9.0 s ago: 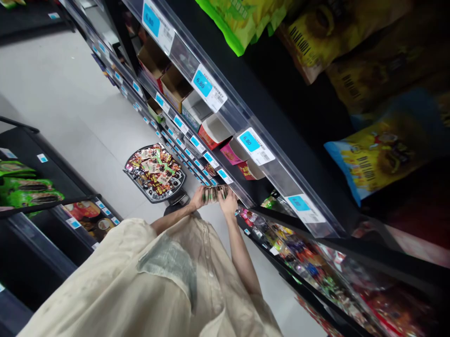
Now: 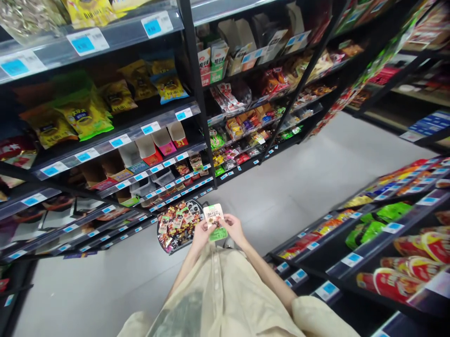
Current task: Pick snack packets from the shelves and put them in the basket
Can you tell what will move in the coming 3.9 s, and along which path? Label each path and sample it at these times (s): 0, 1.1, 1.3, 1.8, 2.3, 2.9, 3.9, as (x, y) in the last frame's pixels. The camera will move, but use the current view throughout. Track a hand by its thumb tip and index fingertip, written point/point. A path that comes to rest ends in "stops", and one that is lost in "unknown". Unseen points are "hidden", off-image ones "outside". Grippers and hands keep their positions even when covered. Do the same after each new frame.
white and green snack packet: (215, 222) (217, 224) (217, 224) (225, 220) (224, 222) (225, 189) (202, 163)
left hand: (218, 226)/(216, 219) (217, 226)/(216, 223) (217, 226)/(216, 223) (225, 232)/(221, 218) (225, 226)/(224, 227) (217, 186)/(212, 184) (206, 167)/(194, 166)
right hand: (219, 219)/(219, 219) (218, 226)/(223, 224) (218, 227)/(223, 225) (221, 221)/(222, 219) (230, 216)/(236, 207) (226, 187)/(227, 191) (205, 159)/(200, 158)

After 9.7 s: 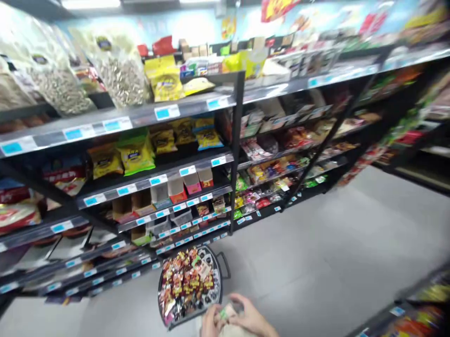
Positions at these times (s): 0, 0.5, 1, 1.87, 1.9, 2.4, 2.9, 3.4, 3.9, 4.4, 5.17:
white and green snack packet: (224, 315) (223, 281) (208, 288) (225, 304) (223, 303) (213, 312) (210, 333) (209, 334) (209, 334) (234, 330) (234, 311)
white and green snack packet: (227, 316) (237, 298) (239, 299) (244, 301) (246, 299) (248, 302) (275, 310) (274, 311) (274, 311) (274, 332) (241, 308)
right hand: (234, 320)/(231, 300) (229, 293)/(228, 279) unknown

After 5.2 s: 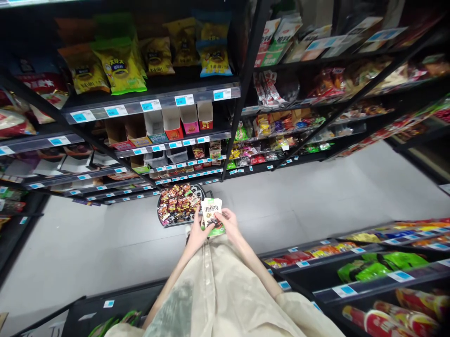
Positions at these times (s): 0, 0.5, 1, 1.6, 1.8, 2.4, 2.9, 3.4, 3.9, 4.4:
white and green snack packet: (209, 217) (219, 221) (233, 206) (243, 158) (247, 155) (236, 145) (222, 152) (223, 154) hidden hidden
white and green snack packet: (214, 216) (223, 216) (236, 206) (246, 157) (249, 154) (238, 144) (224, 152) (225, 153) hidden hidden
left hand: (213, 224)/(205, 210) (217, 226)/(217, 218) (223, 207)/(230, 202) (212, 159)/(217, 161) (210, 156)/(217, 159) (212, 156)/(218, 154) (212, 158)/(218, 157) stops
right hand: (215, 214)/(218, 214) (226, 217)/(230, 207) (234, 208)/(230, 200) (247, 159)/(249, 157) (248, 155)/(250, 153) (243, 145)/(239, 144) (233, 151)/(225, 153) (235, 152)/(225, 156) (230, 148)/(226, 149) (225, 149)/(222, 149)

